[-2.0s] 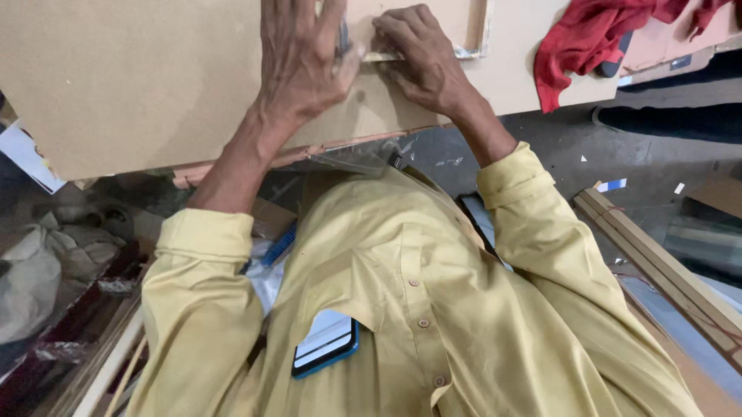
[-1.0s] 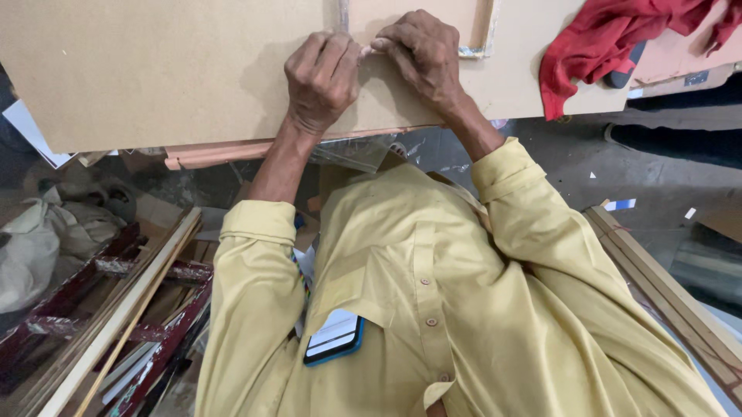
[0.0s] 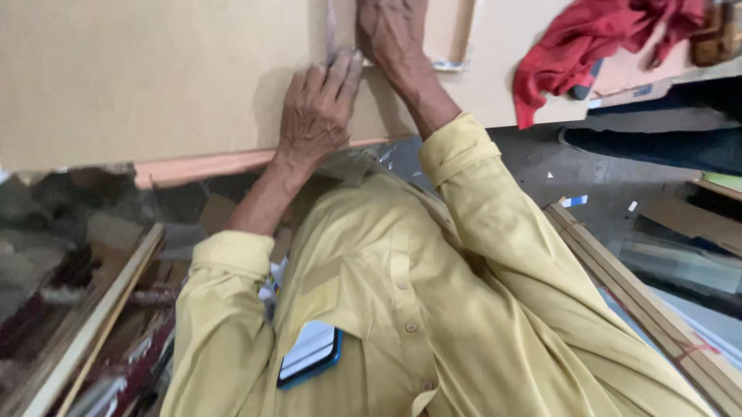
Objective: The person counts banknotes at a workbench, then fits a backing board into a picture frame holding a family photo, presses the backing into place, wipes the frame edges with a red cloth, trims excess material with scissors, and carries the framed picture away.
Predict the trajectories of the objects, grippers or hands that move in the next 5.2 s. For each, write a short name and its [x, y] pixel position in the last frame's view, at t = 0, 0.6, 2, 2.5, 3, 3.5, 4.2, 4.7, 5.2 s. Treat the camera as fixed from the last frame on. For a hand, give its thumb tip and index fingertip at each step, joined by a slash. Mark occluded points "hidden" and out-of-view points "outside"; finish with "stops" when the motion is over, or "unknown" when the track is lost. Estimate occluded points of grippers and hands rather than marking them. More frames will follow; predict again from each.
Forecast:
wooden picture frame with family photo: [401, 25] [390, 9] [392, 16] [390, 17] [390, 21] [398, 26] [391, 24] [395, 4] [386, 9]
red cloth: [586, 44] [586, 44] [586, 44] [586, 44] [586, 44] [586, 44] [586, 44] [598, 39] outside
left hand: [347, 89]/[355, 52] [434, 63]/[434, 46] [433, 71]/[445, 57] [434, 72]/[439, 67] [436, 75]/[439, 72] [442, 72]/[437, 72] [434, 38]/[440, 24] [425, 96]/[447, 63] [435, 91]/[436, 27]

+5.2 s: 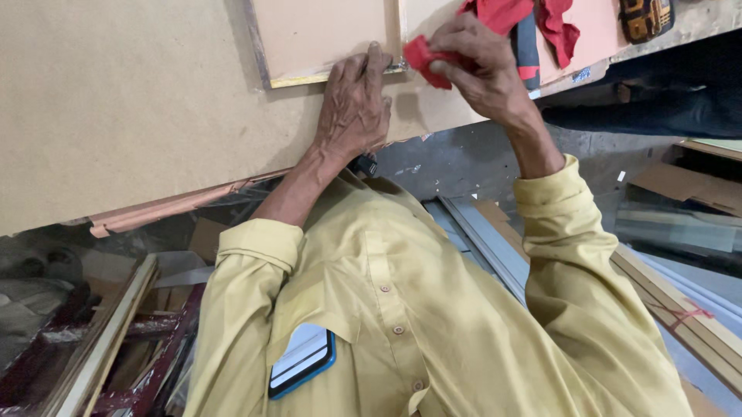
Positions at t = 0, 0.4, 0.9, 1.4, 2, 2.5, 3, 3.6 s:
wooden picture frame with family photo: [327, 32] [341, 36] [341, 11] [347, 9] outside hidden hidden [336, 37]
red cloth: [475, 28] [490, 30] [461, 1] [429, 13] outside outside stops
left hand: [390, 103]/[377, 43] [350, 149]/[330, 87] [349, 139]/[317, 61] [315, 91]/[286, 7] [378, 7]/outside unknown
right hand: [438, 72]/[438, 56] [409, 79]/[412, 65] [366, 84]/[373, 71] [318, 84]/[331, 71] outside outside [472, 57]/[486, 39] [435, 120]/[443, 113]

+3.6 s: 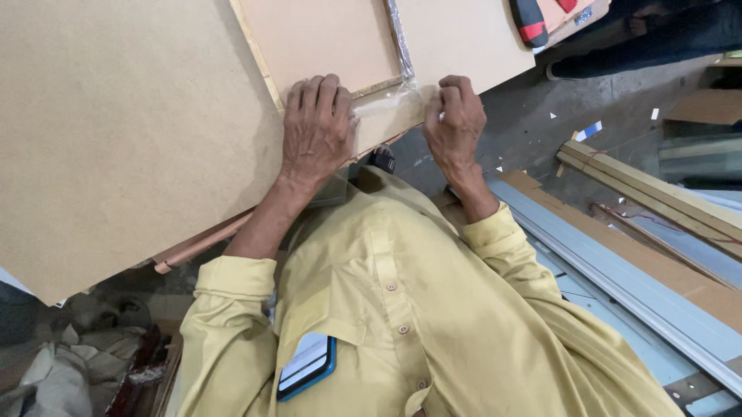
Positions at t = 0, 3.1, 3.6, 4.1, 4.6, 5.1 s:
wooden picture frame with family photo: [325, 41] hidden outside [368, 74] [374, 61] [392, 69]

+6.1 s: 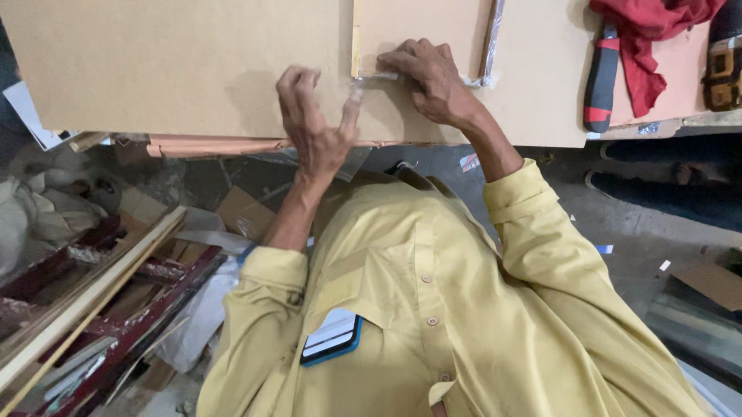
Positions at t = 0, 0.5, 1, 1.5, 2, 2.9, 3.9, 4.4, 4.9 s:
wooden picture frame with family photo: [424, 29] [422, 28] [424, 29] [426, 32] [424, 34] [424, 38] [419, 37] [425, 35] [432, 49]
left hand: [351, 93]/[321, 77] [365, 93]/[345, 76] [325, 79]/[330, 80] [363, 53]/[370, 54] [351, 63]/[351, 65] [367, 101]/[360, 92] [365, 86]/[358, 76] [367, 77]/[356, 47] [364, 122]/[375, 88]
right hand: [417, 85]/[382, 62] [415, 82]/[383, 70] [414, 81]/[386, 67] [419, 81]/[388, 67] [415, 84]/[387, 70] [411, 91]/[385, 67] [384, 82]/[389, 72] [393, 51]/[407, 35] [397, 36]/[400, 16]

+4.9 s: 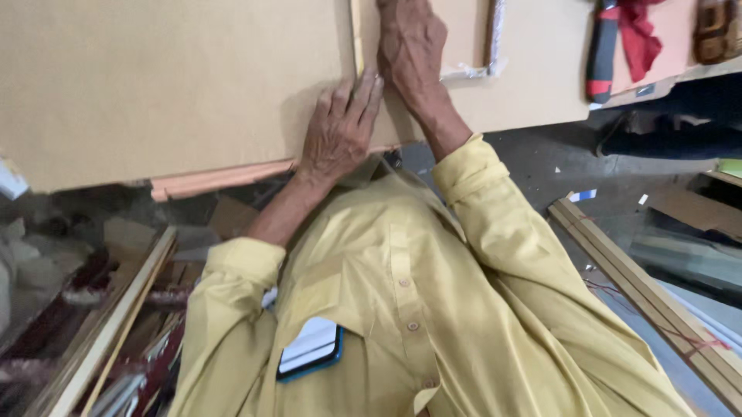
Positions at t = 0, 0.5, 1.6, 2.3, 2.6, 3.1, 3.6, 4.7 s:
wooden picture frame with family photo: [427, 29] [420, 30] [413, 19] [405, 19] [409, 16] outside [404, 13] [422, 15]
red cloth: [638, 32] [638, 32] [638, 32] [638, 32] [638, 32] outside outside [518, 88]
left hand: [365, 117]/[373, 80] [428, 86]/[435, 45] [466, 75]/[456, 70] [452, 58]/[442, 67] [449, 44]/[443, 45] [460, 86]/[469, 48] [468, 100]/[464, 58] [429, 142]/[413, 62]
right hand: [385, 18]/outside [483, 97]/[481, 53] [473, 81]/[482, 70] [474, 60]/[491, 55] [462, 103]/[476, 73] outside outside [440, 82]/[440, 69]

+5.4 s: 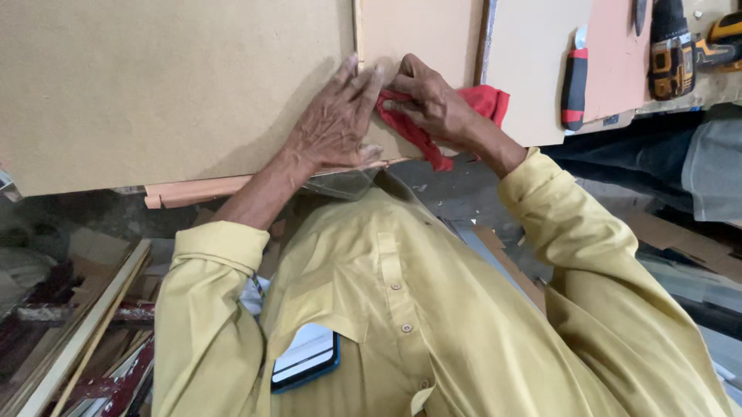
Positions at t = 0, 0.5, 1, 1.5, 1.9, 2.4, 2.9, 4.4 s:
wooden picture frame with family photo: [420, 37] [419, 36] [413, 30] outside outside [479, 59] [463, 69] [457, 55]
red cloth: [461, 114] [442, 122] [460, 140] outside stops
black metal scissors: [640, 16] [640, 16] [640, 16] [640, 16] outside outside [455, 103] [516, 185]
left hand: [378, 154]/[375, 66] [370, 143]/[373, 51] [363, 138]/[367, 53] [413, 91]/[402, 80] outside [512, 47]/outside [522, 53]/[518, 71] [437, 79]/[460, 19]
right hand: [390, 105]/[384, 90] [389, 102]/[391, 96] [438, 105]/[446, 94] [675, 24]/[684, 33] [582, 14]/outside outside [500, 152]/[562, 146] [505, 207]/[494, 205]

